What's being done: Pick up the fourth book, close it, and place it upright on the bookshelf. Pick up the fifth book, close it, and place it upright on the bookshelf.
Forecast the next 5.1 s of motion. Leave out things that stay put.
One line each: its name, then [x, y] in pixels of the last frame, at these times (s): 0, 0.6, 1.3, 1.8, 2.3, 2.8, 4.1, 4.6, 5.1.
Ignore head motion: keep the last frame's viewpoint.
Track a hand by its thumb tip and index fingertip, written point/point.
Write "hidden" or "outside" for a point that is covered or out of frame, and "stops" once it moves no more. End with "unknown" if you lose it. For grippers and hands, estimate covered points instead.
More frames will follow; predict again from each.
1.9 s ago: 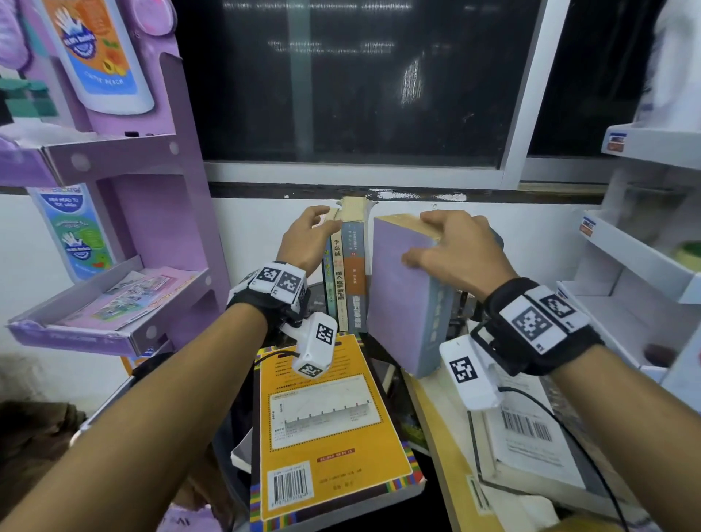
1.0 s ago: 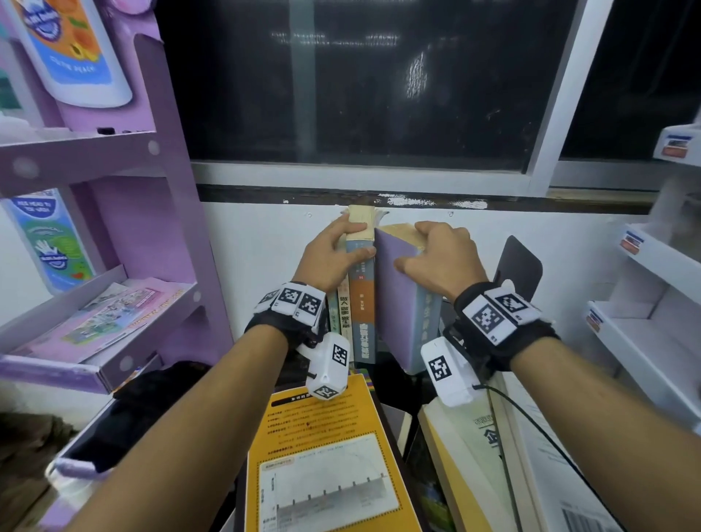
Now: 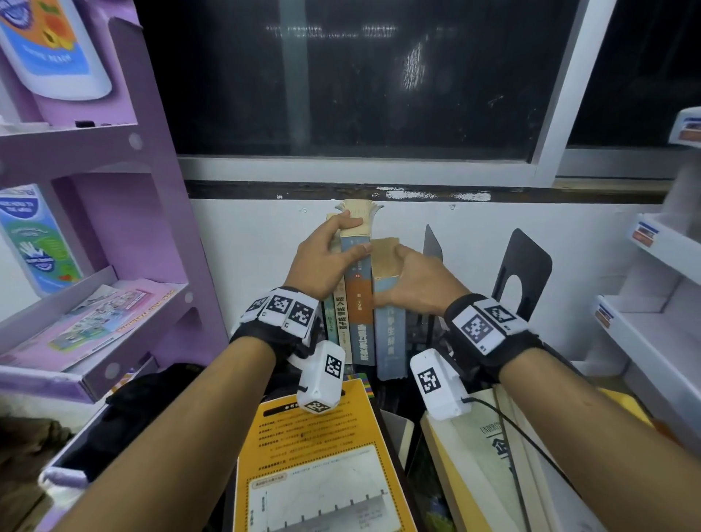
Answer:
thick lavender book with blue spine: [390, 313] [388, 311] [383, 305] [384, 310] [393, 317] [456, 372] stops
book with white and yellow painting cover: [570, 466] [570, 466] [570, 466] [570, 466] [570, 466] [570, 466] outside outside outside
left hand: [368, 242]/[362, 222] [368, 241]/[362, 221] [366, 241]/[360, 219] [367, 240]/[360, 220] [365, 246]/[360, 223] [452, 291]/[440, 257] [561, 426]/[548, 410] [562, 408]/[533, 372] [555, 354]/[532, 291]
right hand: [365, 299]/[386, 259] [368, 315]/[383, 253] [365, 304]/[383, 245] [368, 305]/[385, 244] [381, 308]/[397, 250] [474, 327]/[475, 296] [630, 461]/[637, 432] [637, 451]/[629, 369] [628, 380]/[643, 295]

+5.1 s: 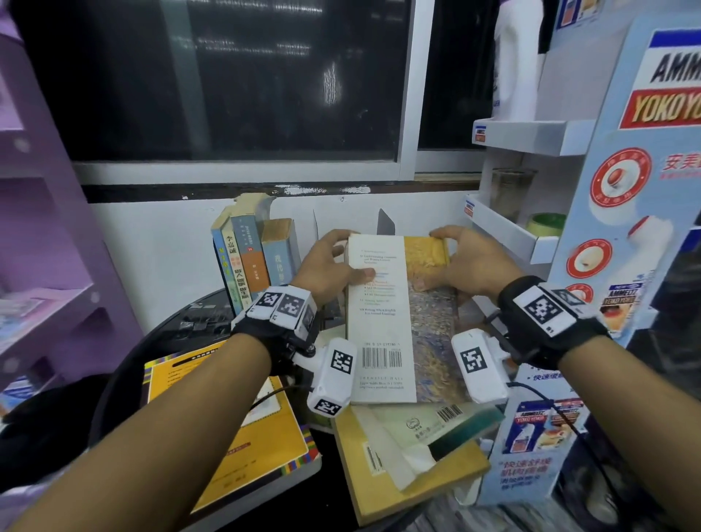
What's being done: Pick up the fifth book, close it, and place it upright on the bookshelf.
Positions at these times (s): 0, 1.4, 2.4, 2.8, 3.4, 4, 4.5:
book with white and yellow painting cover: [405, 318] [366, 286] [329, 265] [322, 251] [321, 240] [309, 245] [307, 254]
left hand: [374, 275]/[361, 238] [328, 213]/[340, 211] [294, 244]/[295, 222] [290, 247]/[285, 236] [280, 246]/[284, 226] stops
right hand: [414, 283]/[428, 234] [386, 253]/[386, 211] [324, 229]/[338, 188] [313, 214]/[325, 181] [313, 198]/[328, 171] [299, 202]/[313, 185] [298, 211]/[309, 198]

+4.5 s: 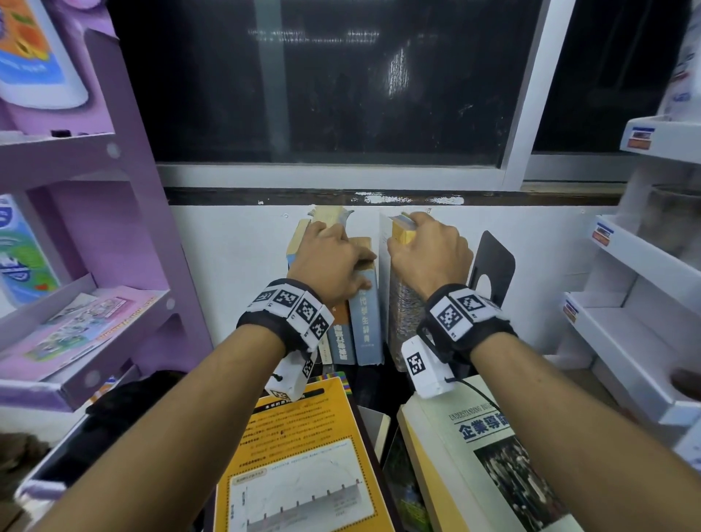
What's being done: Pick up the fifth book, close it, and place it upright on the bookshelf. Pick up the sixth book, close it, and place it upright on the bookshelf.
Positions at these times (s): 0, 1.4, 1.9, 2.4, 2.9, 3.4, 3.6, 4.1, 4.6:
book with white and yellow painting cover: [405, 294] [400, 310] [395, 300] [395, 297] [396, 298] [396, 299] [395, 301] [396, 305] [398, 340]
left hand: [375, 277]/[376, 250] [357, 293]/[371, 259] [360, 294]/[373, 248] [367, 290]/[359, 229] [366, 290]/[359, 228] [368, 288]/[359, 228] [367, 289]/[358, 227] [347, 293]/[332, 227] [306, 325]/[288, 266]
right hand: [396, 238]/[408, 220] [389, 316]/[379, 244] [385, 305]/[376, 235] [386, 299]/[378, 230] [382, 302]/[375, 234] [376, 297]/[377, 235] [375, 298]/[376, 236] [381, 297]/[383, 235] [373, 324]/[380, 262]

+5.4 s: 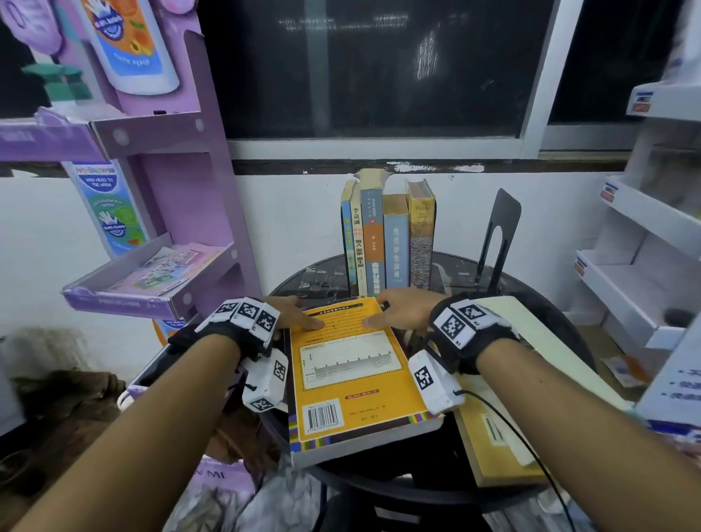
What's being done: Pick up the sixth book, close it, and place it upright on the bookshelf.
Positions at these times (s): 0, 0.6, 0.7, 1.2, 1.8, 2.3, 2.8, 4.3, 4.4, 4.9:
orange book with striped edges: [356, 373] [359, 372] [357, 369] [363, 338] [366, 263] [362, 274] [352, 276] [488, 226] [483, 222] [452, 221]
left hand: [324, 323]/[303, 308] [325, 315]/[312, 297] [323, 307]/[311, 290] [344, 267]/[337, 255] [338, 197]/[331, 174] [328, 184]/[322, 179] [314, 182]/[314, 181] [440, 200]/[435, 184] [444, 204]/[435, 189] [437, 209]/[434, 186]
right hand: [360, 320]/[376, 301] [360, 329]/[379, 321] [364, 326]/[379, 318] [370, 299]/[392, 286] [394, 216]/[416, 184] [382, 219]/[391, 191] [363, 223]/[356, 181] [499, 160]/[510, 137] [492, 160]/[505, 134] [456, 169]/[463, 156]

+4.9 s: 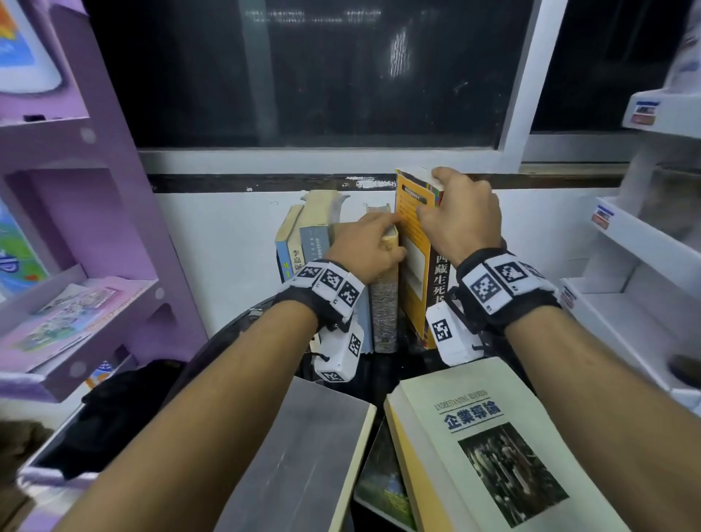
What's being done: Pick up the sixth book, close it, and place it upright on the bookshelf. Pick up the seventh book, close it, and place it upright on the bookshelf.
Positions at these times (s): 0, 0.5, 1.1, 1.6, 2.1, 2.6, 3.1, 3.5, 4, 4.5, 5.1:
orange book with striped edges: [422, 263] [413, 276] [409, 272] [408, 273] [409, 274] [415, 285] stops
pale green book with cover photo: [498, 455] [498, 455] [498, 455] [498, 455] [498, 455] [498, 455] [498, 455] [501, 446] [498, 446] [492, 443] [495, 424]
left hand: [404, 248]/[400, 216] [408, 259]/[397, 215] [407, 267]/[396, 218] [405, 265]/[396, 221] [409, 266]/[394, 217] [405, 280]/[390, 229] [423, 321]/[400, 271] [449, 383]/[411, 347] [451, 402]/[411, 376] [440, 404]/[416, 378] [432, 396]/[419, 369]
right hand: [425, 201]/[434, 182] [404, 217]/[417, 195] [408, 262]/[407, 199] [410, 263]/[405, 199] [419, 261]/[415, 199] [430, 272]/[421, 214] [456, 331]/[450, 293] [498, 395]/[504, 358] [506, 432]/[512, 377] [495, 433]/[502, 359] [508, 405]/[513, 313]

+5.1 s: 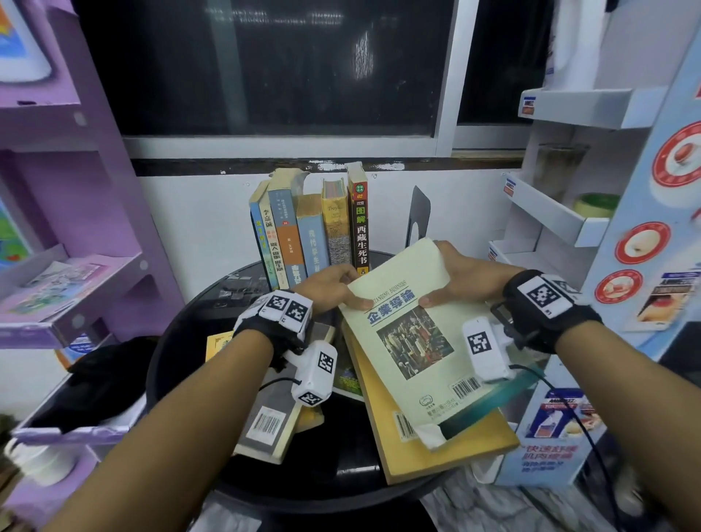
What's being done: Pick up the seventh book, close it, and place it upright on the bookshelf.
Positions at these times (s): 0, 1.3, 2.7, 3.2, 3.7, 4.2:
pale green book with cover photo: [427, 340] [374, 272] [410, 246] [393, 229] [379, 237] [378, 237]
left hand: [373, 306]/[363, 289] [349, 207]/[347, 194] [370, 188]/[362, 160] [365, 201]/[359, 176] stops
right hand: [422, 302]/[429, 245] [378, 237]/[372, 184] [414, 186]/[417, 164] [388, 184]/[395, 168] [373, 195]/[380, 172] [368, 233]/[368, 178]

